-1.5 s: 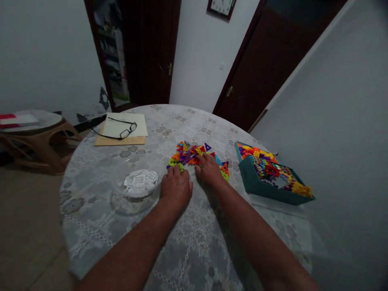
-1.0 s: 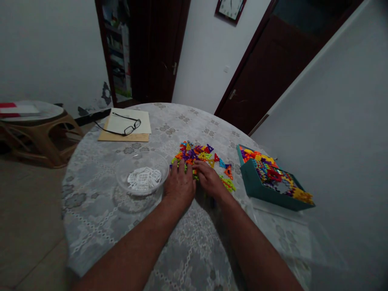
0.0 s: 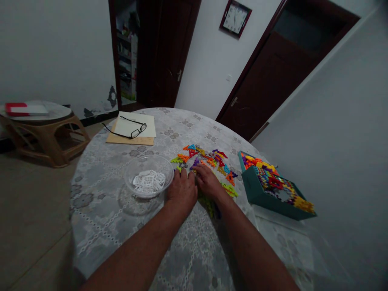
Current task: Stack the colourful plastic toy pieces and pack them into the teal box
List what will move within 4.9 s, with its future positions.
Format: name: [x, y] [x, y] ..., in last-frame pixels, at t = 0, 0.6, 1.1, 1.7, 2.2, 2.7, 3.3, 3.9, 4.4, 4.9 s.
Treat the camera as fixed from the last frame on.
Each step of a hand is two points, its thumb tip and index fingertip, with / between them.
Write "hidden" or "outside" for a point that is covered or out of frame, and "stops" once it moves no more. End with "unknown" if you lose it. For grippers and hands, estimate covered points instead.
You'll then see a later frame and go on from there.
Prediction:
clear round plastic bowl: [148, 180] [148, 180] [148, 180] [148, 180] [148, 180] [160, 180] [212, 165] [212, 171] [275, 173] [358, 252]
left hand: [195, 185]/[192, 178] [191, 182]/[193, 180] [197, 187]/[197, 179] [204, 198]/[204, 186] [192, 185]/[191, 176] [161, 185]/[156, 186] [203, 159]/[201, 164] [202, 170]/[202, 171] unknown
right hand: [197, 176]/[192, 168] [207, 178]/[204, 170] [208, 193]/[203, 182] [208, 197]/[206, 186] [209, 194]/[204, 188] [199, 201]/[193, 196] [199, 201]/[192, 196] [223, 187]/[215, 183] [282, 200]/[272, 196] [354, 269]/[339, 257]

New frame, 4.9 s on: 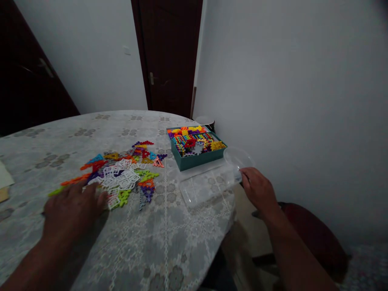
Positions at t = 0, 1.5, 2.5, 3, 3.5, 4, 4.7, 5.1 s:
clear round plastic bowl: [239, 164] [229, 175] stops
deep teal box: [198, 150] [199, 150] [193, 143] [182, 144] [168, 145] [164, 145] [156, 146] [138, 147]
right hand: [243, 175]/[237, 173] [222, 146]/[225, 148] [217, 126]/[222, 131] [204, 120]/[211, 120] [181, 115]/[188, 111] unknown

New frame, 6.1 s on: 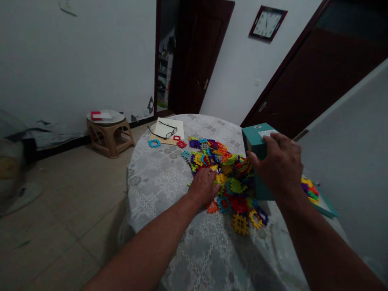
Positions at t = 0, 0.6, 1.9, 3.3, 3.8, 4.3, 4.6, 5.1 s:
deep teal box: [261, 160] [266, 148] [282, 133] hidden hidden [319, 211] [324, 211] [318, 211]
left hand: [219, 185]/[218, 176] [176, 149]/[171, 140] [242, 251]/[252, 218] [222, 200]/[224, 195] [221, 199]/[223, 194] [222, 199]/[222, 194] [222, 198]/[225, 193] [221, 195]/[224, 190]
right hand: [252, 151]/[261, 137] [260, 137]/[271, 119] [288, 132]/[310, 113] unknown

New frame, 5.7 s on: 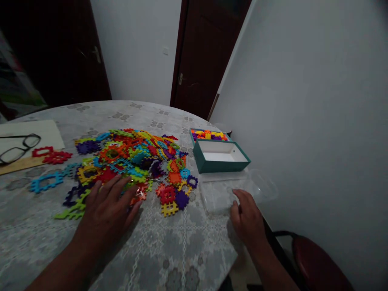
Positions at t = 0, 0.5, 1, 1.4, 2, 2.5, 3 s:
pile of colourful plastic toy pieces: [130, 164] [130, 164] [130, 164] [129, 166] [140, 164] [139, 168] [136, 168]
left hand: [136, 200]/[140, 189] [136, 199]/[138, 189] [131, 197]/[131, 183] [137, 198]/[138, 184] [151, 174]/[155, 159] [119, 158]/[117, 153] [112, 163]/[109, 162]
right hand: [236, 202]/[230, 191] [233, 200]/[230, 192] [168, 207]/[163, 193] [160, 184]/[158, 173] [161, 185]/[159, 176] [162, 186]/[160, 178] [170, 182]/[166, 175]

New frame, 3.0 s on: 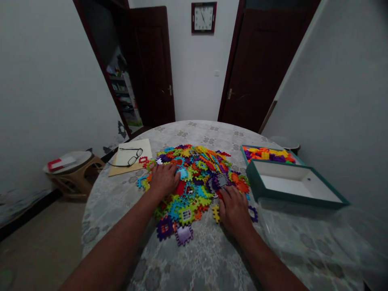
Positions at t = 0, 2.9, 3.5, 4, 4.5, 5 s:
shallow teal box lid: [270, 156] [269, 149] [256, 145] [240, 140] [242, 125] [244, 118]
left hand: [178, 172]/[176, 170] [203, 204]/[205, 192] [201, 196]/[200, 184] [205, 196]/[196, 173] stops
right hand: [223, 200]/[219, 192] [301, 157]/[300, 156] unknown

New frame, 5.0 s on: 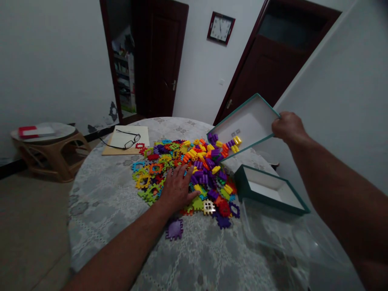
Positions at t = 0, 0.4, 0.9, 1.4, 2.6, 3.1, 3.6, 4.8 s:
shallow teal box lid: [244, 128] [238, 119] [216, 120] [218, 109] hidden [254, 166] [243, 160] [252, 165]
left hand: [196, 190]/[193, 168] [197, 190]/[192, 167] [196, 185]/[187, 163] [193, 183]/[184, 162] [191, 184]/[185, 164] [191, 185]/[186, 164] [192, 185]/[186, 165] [187, 179]/[181, 164]
right hand: [277, 123]/[274, 124] [275, 115]/[270, 117] [253, 117]/[246, 116] [255, 115]/[250, 106] unknown

